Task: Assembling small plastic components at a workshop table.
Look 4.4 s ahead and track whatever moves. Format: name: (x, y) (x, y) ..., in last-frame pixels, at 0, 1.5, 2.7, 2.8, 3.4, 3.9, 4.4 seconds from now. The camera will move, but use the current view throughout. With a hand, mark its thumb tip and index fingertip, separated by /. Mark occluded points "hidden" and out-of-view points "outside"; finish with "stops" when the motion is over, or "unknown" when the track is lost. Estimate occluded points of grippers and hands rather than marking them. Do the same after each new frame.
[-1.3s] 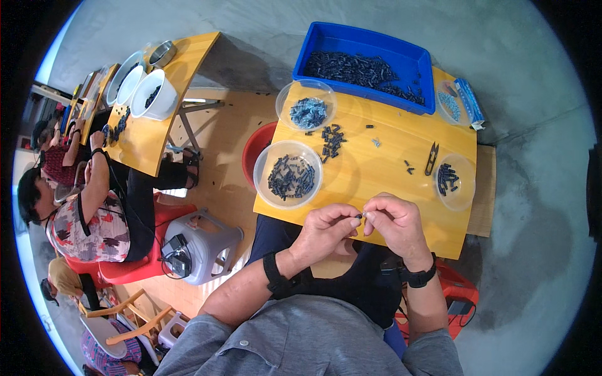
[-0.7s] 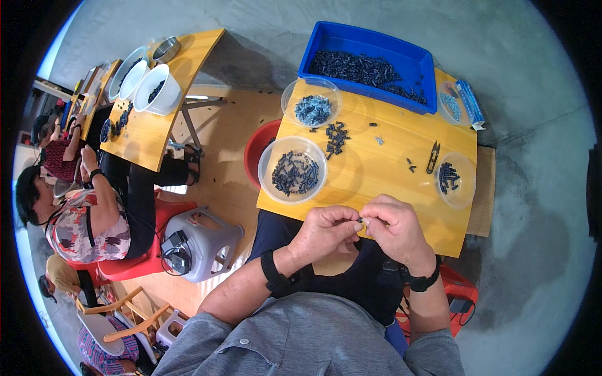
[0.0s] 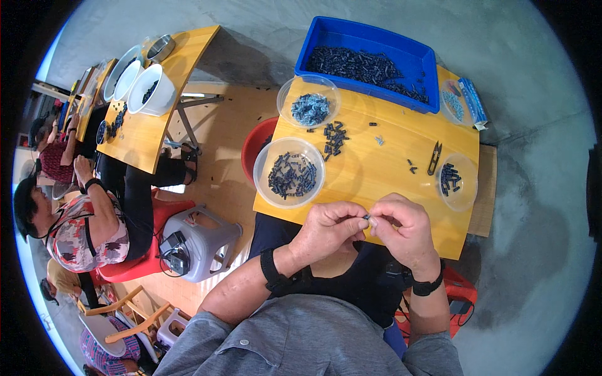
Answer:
left hand: (364, 222)/(367, 223) (364, 224)/(367, 223) (350, 228)/(349, 227) (349, 227)/(349, 226) (352, 225)/(355, 224) (356, 228)/(359, 226) (356, 228)/(361, 226)
right hand: (376, 220)/(375, 215) (372, 221)/(371, 219) (332, 167)/(335, 170) (334, 172)/(337, 174) (378, 182)/(375, 178) (375, 217)/(371, 212) (372, 217)/(367, 215)

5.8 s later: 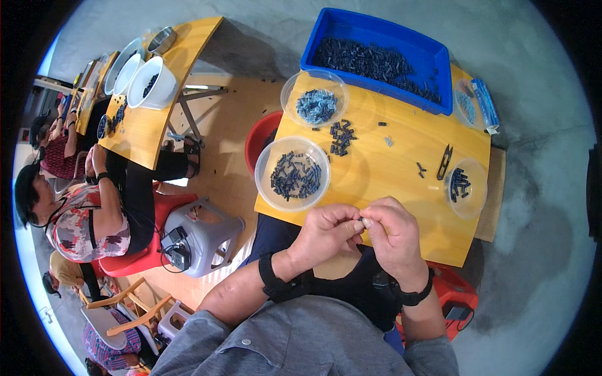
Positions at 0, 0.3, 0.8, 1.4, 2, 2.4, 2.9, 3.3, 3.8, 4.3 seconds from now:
clear plastic bowl of dark parts: (293, 173) (293, 173) (293, 173) (293, 173) (293, 173) (293, 173) (293, 173) (293, 173) (291, 175) (277, 183)
small dark plastic sleeve: (361, 219) (363, 218) (370, 223) (371, 238) hidden hidden hidden hidden hidden hidden
left hand: (361, 225)/(364, 226) (362, 223)/(365, 225) (366, 232)/(369, 230) (367, 245)/(376, 239) (362, 250)/(374, 244) (350, 244)/(358, 240) (356, 244)/(359, 231) (310, 249)/(311, 244) (266, 203)/(259, 194) (258, 202)/(256, 185)
right hand: (370, 220)/(366, 215) (373, 221)/(370, 214) (387, 204)/(366, 242) (382, 218)/(370, 263) (367, 228)/(360, 254) (346, 228)/(352, 254) (450, 196)/(449, 208) (403, 182)/(408, 179) (339, 160)/(340, 155) (341, 158)/(340, 153)

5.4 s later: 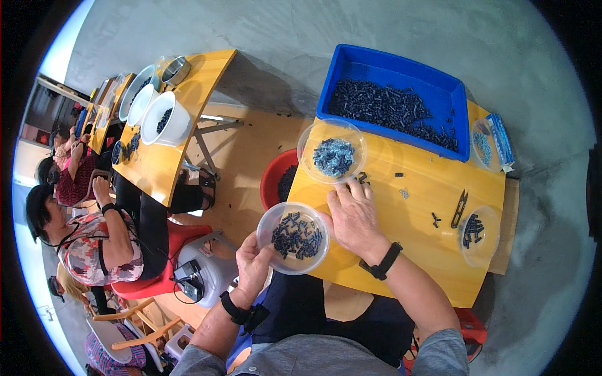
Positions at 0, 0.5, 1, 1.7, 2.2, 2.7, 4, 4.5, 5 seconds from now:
clear plastic bowl of dark parts: (293, 238) (297, 235) (311, 227) stops
bunch of dark plastic sleeves: (357, 182) (359, 186) (360, 185) (360, 184) (367, 193) hidden hidden (385, 212) (385, 212)
left hand: (270, 249)/(272, 231) (273, 245)/(274, 228) (263, 211)/(268, 199) (297, 170)/(309, 156) (299, 173)/(318, 161) (285, 170)/(312, 164) (256, 205)/(262, 203) (258, 225)/(262, 222) (260, 239)/(262, 232)
right hand: (325, 214)/(334, 195) (338, 206)/(351, 179) (336, 208)/(349, 178) (336, 207)/(345, 179) (354, 210)/(356, 195) (347, 214)/(356, 182) (369, 218)/(372, 213) (403, 222)/(402, 218) (404, 177)/(403, 170)

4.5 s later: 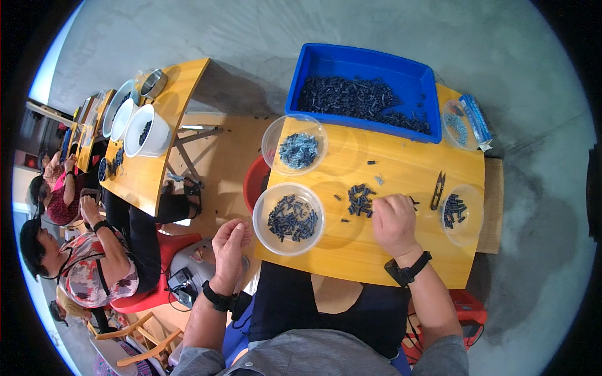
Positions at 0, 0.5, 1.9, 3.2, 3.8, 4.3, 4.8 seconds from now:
small dark plastic sleeve: (372, 163) (370, 163) (327, 289) (354, 263) (349, 278) (350, 274) (350, 271)
left hand: (240, 225)/(244, 222) (241, 237)/(243, 231) (329, 293)/(332, 291) (353, 269)/(356, 261) (350, 283)/(353, 277) (346, 275)/(350, 272) (350, 275)/(355, 272)
right hand: (378, 208)/(377, 204) (377, 164)/(375, 158) (373, 229)/(373, 225) (390, 200)/(388, 205) (362, 279)/(365, 281) (353, 272)/(356, 273) (362, 276)/(359, 273)

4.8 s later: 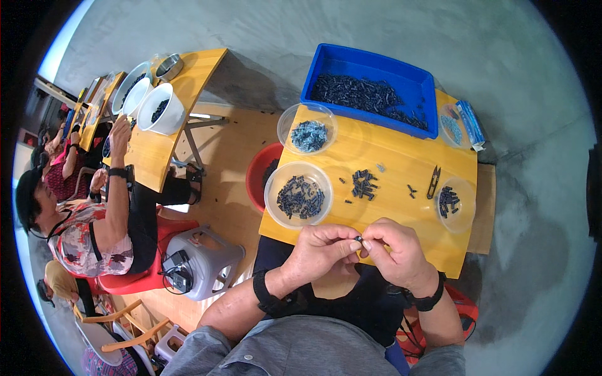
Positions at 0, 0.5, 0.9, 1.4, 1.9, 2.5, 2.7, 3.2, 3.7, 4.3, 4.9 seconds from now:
small dark plastic sleeve: (358, 239) (361, 240) (356, 248) (352, 257) (347, 257) (358, 241) (357, 243) (357, 242) (356, 238) (359, 240) hidden
small dark plastic pin: (348, 201) (348, 201) (348, 201) (348, 201) (347, 200) (360, 226) (366, 240) (361, 240) (361, 235) hidden hidden
left hand: (358, 243)/(363, 242) (361, 242)/(365, 241) (358, 244)/(361, 244) (351, 261)/(352, 260) (346, 261)/(348, 258) (357, 248)/(361, 241) (356, 249)/(361, 244) (356, 246)/(361, 245) (356, 243)/(361, 240) (357, 244)/(362, 240) (357, 238)/(361, 236)
right hand: (369, 243)/(367, 240) (370, 242)/(369, 239) (367, 244)/(364, 242) (371, 217)/(370, 213) (351, 210)/(351, 208) (377, 226)/(372, 222) (372, 239)/(369, 234) (367, 240)/(365, 234) (370, 234)/(364, 231) (367, 235)/(363, 231) (364, 235)/(361, 229)

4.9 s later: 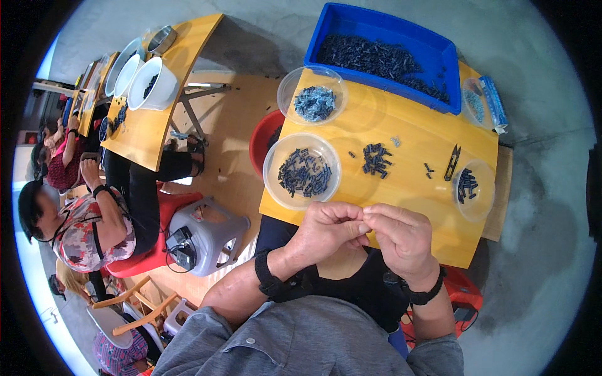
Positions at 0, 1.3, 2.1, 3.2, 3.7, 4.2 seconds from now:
small dark plastic sleeve: hidden (375, 248) hidden (385, 235) (374, 248) hidden
left hand: (366, 225)/(370, 222) (372, 257)/(384, 249) (372, 257)/(378, 254) (384, 241)/(390, 240) (373, 252)/(379, 251) (377, 252)/(385, 245)
right hand: (374, 225)/(371, 219) (387, 235)/(371, 268) (385, 237)/(373, 272) (400, 218)/(386, 259) (383, 231)/(371, 270) (395, 235)/(384, 257)

